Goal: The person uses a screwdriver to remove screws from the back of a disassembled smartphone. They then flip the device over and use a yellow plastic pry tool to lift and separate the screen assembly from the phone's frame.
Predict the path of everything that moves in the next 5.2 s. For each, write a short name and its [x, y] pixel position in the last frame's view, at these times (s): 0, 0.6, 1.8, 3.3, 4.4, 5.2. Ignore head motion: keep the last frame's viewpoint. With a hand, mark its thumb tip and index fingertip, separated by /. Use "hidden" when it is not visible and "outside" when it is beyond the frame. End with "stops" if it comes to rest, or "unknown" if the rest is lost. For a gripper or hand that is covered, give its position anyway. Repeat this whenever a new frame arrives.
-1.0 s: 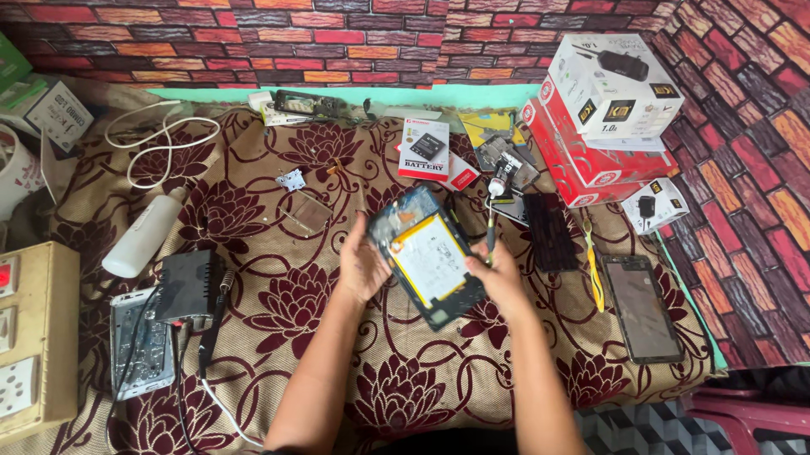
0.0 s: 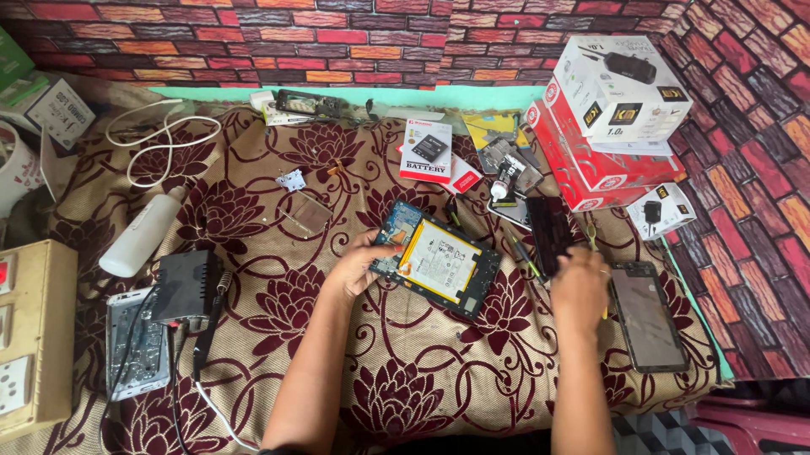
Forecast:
yellow toothbrush-like plastic tool: [599, 270] [597, 265] [463, 214] [429, 239] [470, 233] [469, 231]
left hand: [397, 251]/[401, 239] [400, 249]/[403, 236] [404, 252]/[409, 233] [404, 254]/[406, 225] [382, 228]/[394, 219] [386, 230]/[397, 216]
right hand: [561, 258]/[574, 254] [592, 272]/[609, 265] [460, 214]/[456, 202] [414, 246]/[394, 229] [452, 220]/[456, 218] [451, 221]/[457, 217]

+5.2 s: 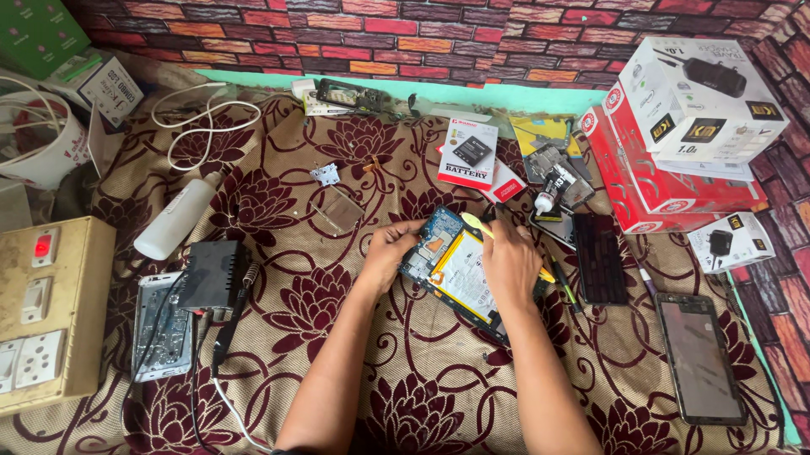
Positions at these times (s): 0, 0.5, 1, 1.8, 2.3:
yellow toothbrush-like plastic tool: [508, 246] [508, 247] [508, 247] [498, 239] [485, 244]
left hand: [418, 237]/[431, 223] [420, 238]/[432, 225] [438, 259]/[439, 222] stops
right hand: [489, 233]/[495, 230] [488, 232]/[495, 230] [488, 230]/[496, 230] [482, 244]/[456, 220] [464, 251]/[441, 233]

